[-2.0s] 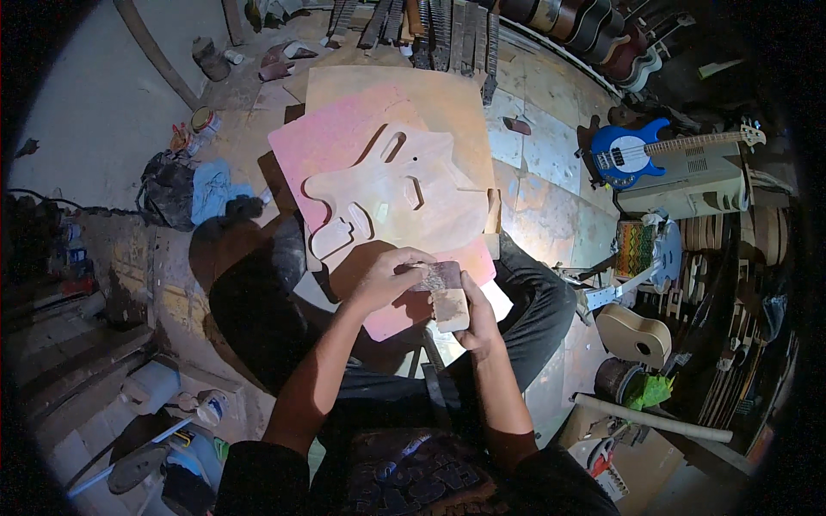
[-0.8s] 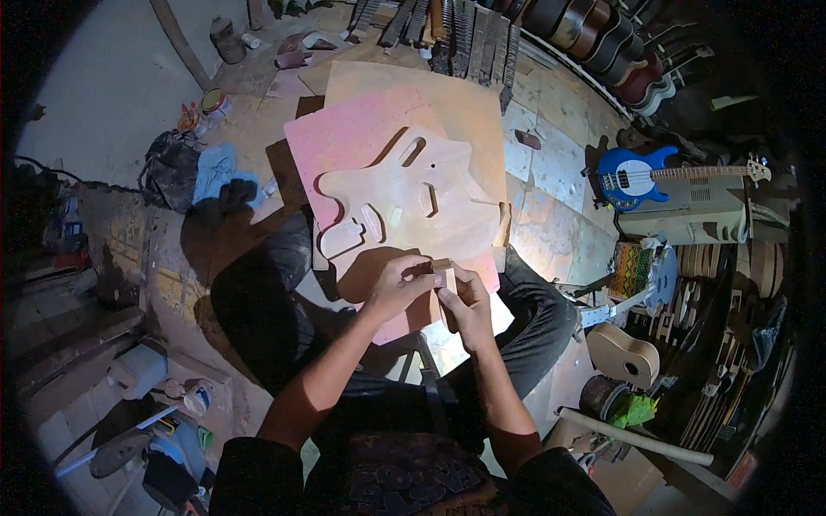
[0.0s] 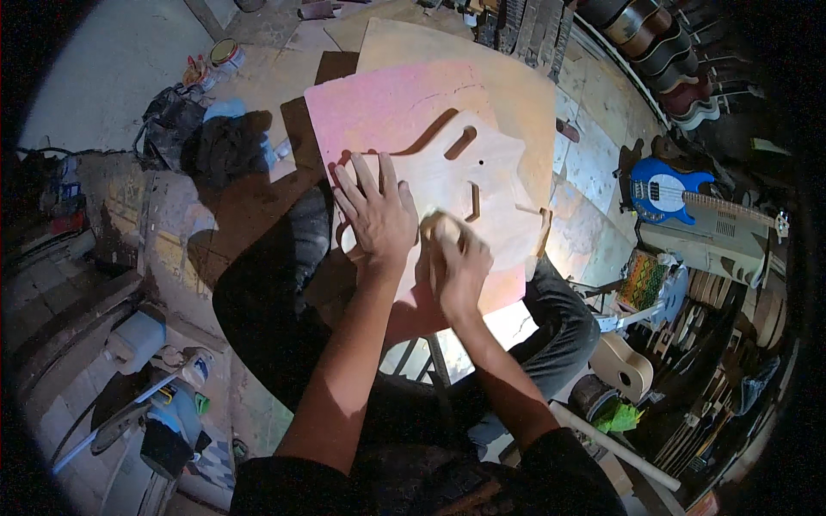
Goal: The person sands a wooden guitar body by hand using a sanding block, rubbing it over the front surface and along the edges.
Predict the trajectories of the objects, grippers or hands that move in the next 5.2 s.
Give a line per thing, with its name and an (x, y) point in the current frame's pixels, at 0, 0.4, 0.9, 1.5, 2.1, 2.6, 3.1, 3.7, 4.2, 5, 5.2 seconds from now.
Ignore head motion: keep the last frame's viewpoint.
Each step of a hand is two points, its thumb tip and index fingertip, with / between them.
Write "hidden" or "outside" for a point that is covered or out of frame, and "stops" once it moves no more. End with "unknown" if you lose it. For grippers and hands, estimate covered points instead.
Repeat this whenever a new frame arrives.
wooden sanding block with sandpaper: (443, 240) (448, 222) (446, 242) (449, 235) (449, 227) (447, 204) (448, 250) (442, 238) (445, 191) (443, 235) (438, 203)
right hand: (441, 238)/(445, 214) (447, 233)/(446, 204) (441, 249)/(444, 221) (445, 243)/(446, 215) (444, 240)/(445, 212) (438, 227)/(442, 196) (441, 250)/(446, 224) (436, 246)/(435, 218) (439, 219)/(437, 191) (440, 240)/(438, 216) (435, 223)/(435, 199)

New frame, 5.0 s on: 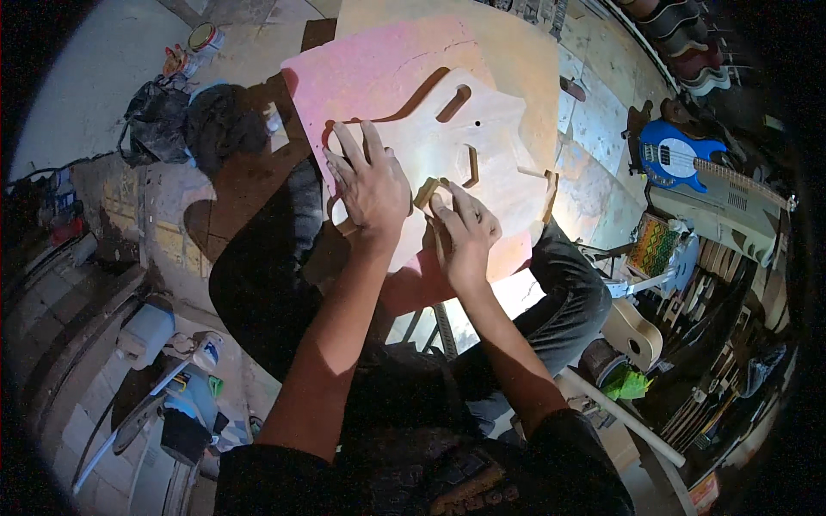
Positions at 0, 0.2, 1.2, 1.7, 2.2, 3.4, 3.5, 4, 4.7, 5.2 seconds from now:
wooden sanding block with sandpaper: (439, 204) (432, 170) (437, 196) (434, 143) (537, 252) (503, 266) (503, 266) (501, 269) (458, 198) (433, 216)
left hand: (390, 151)/(364, 122) (392, 151)/(365, 120) (389, 153)/(363, 122) (392, 151)/(367, 121) (420, 173)/(360, 115) (419, 177)/(363, 119) (415, 172)/(358, 116) (415, 190)/(362, 117) (400, 178)/(343, 155) (399, 182)/(352, 154)
right hand: (436, 209)/(433, 184) (430, 191)/(428, 166) (432, 214)/(429, 194) (430, 157)/(433, 133) (533, 255)/(546, 233) (499, 270)/(508, 247) (498, 270)/(508, 248) (496, 271)/(505, 249) (450, 208)/(464, 180) (446, 204)/(449, 199)

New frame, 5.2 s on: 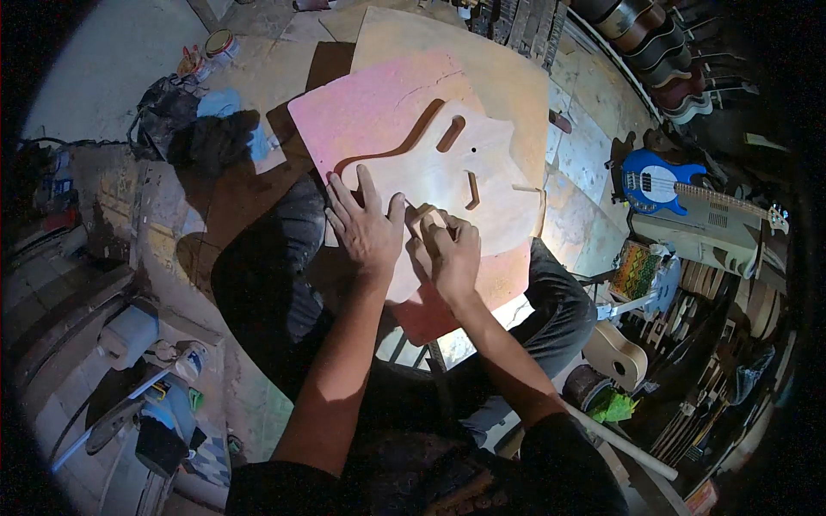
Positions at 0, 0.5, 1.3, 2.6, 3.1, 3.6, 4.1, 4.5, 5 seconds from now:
wooden sanding block with sandpaper: (432, 230) (445, 220) (461, 202) (449, 199) (509, 252) (494, 284) (491, 284) stops
left hand: (402, 196)/(361, 165) (403, 196)/(361, 165) (401, 197)/(360, 165) (401, 196)/(359, 164) (428, 205)/(376, 154) (422, 205)/(374, 147) (420, 200)/(369, 146) (422, 199)/(373, 144) (447, 246)/(435, 203)
right hand: (445, 218)/(448, 214) (442, 218)/(454, 207) (457, 209)/(460, 195) (437, 221)/(443, 203) (501, 248)/(514, 237) (494, 278)/(499, 265) (491, 276)/(497, 264) stops

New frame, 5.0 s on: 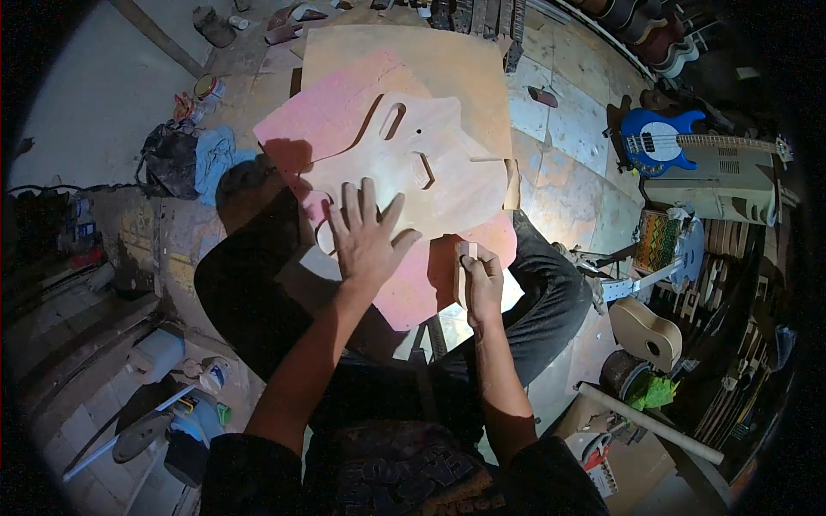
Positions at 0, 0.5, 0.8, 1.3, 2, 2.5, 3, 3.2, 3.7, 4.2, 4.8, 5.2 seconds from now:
wooden sanding block with sandpaper: (466, 266) (465, 264) (468, 265) (468, 263) (468, 264) (459, 217) (410, 238) (470, 207) (432, 214) (436, 225) (377, 155) (372, 160)
left hand: (416, 232)/(396, 192) (409, 235)/(387, 191) (413, 236)/(389, 192) (421, 246)/(400, 198) (417, 253)/(393, 204) (377, 187)/(358, 154) (364, 153)/(341, 154) (360, 152)/(340, 154) (360, 151)/(342, 157) (355, 153)/(340, 159) (342, 152)/(337, 158) (337, 147)/(330, 155)
right hand: (466, 259)/(470, 247) (466, 258)/(468, 247) (466, 258)/(469, 248) (468, 257)/(469, 247) (472, 257)/(472, 247) (454, 222)/(468, 209) (411, 241)/(423, 225) (448, 220)/(454, 211) (418, 223)/(429, 207) (426, 225)/(433, 210) (374, 180)/(381, 158) (365, 191)/(370, 166)

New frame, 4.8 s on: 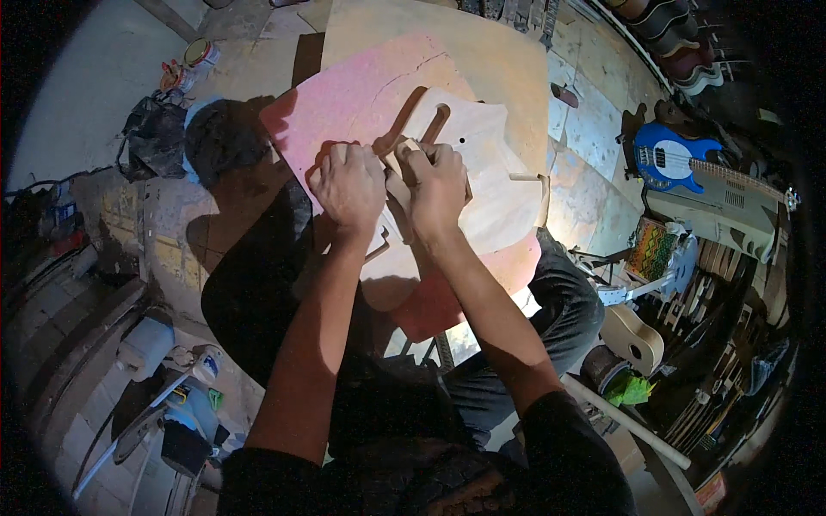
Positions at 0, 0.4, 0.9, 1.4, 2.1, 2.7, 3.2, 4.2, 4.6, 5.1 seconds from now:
wooden sanding block with sandpaper: (407, 160) (400, 165) (429, 253) (403, 227) (436, 258) (420, 137) (411, 221) (415, 165) (411, 147) (418, 224)
right hand: (400, 188)/(411, 165) (390, 199)/(398, 172) (410, 264)/(422, 242) (399, 253)/(391, 234) (422, 266)/(430, 240) (404, 169)/(417, 144) (404, 233)/(414, 206) (402, 193)/(415, 167) (400, 178)/(415, 151) (411, 230)/(424, 204)

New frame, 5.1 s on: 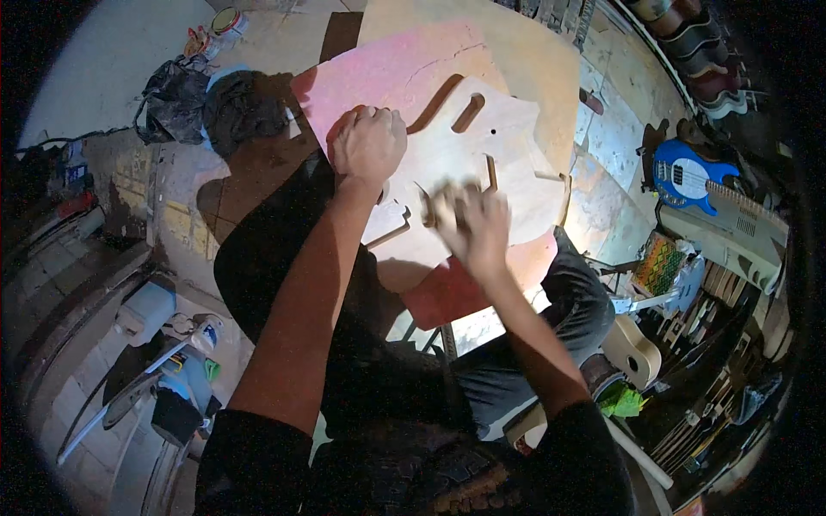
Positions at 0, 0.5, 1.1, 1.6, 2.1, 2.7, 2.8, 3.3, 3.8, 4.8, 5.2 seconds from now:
wooden sanding block with sandpaper: (445, 209) (454, 219) (538, 251) (500, 256) (496, 253) (496, 254) (496, 252) (487, 225) (485, 223) (454, 153) (443, 147)
left hand: (394, 115)/(384, 124) (395, 113)/(384, 122) (437, 236)/(433, 176) (447, 240)/(436, 178) (460, 237)/(444, 177) (468, 248)/(459, 186) (464, 238)/(452, 177) (429, 147)/(410, 112) (416, 132)/(403, 132) (408, 130)/(398, 132) (408, 129)/(397, 130)
right hand: (437, 214)/(453, 189) (436, 219)/(452, 187) (525, 252)/(543, 241) (491, 255)/(508, 245) (487, 252)/(504, 242) (489, 254)/(504, 243) (487, 254)/(504, 243) (482, 245)/(488, 223) (483, 237)/(474, 213) (463, 191)/(450, 168) (458, 184)/(444, 162)

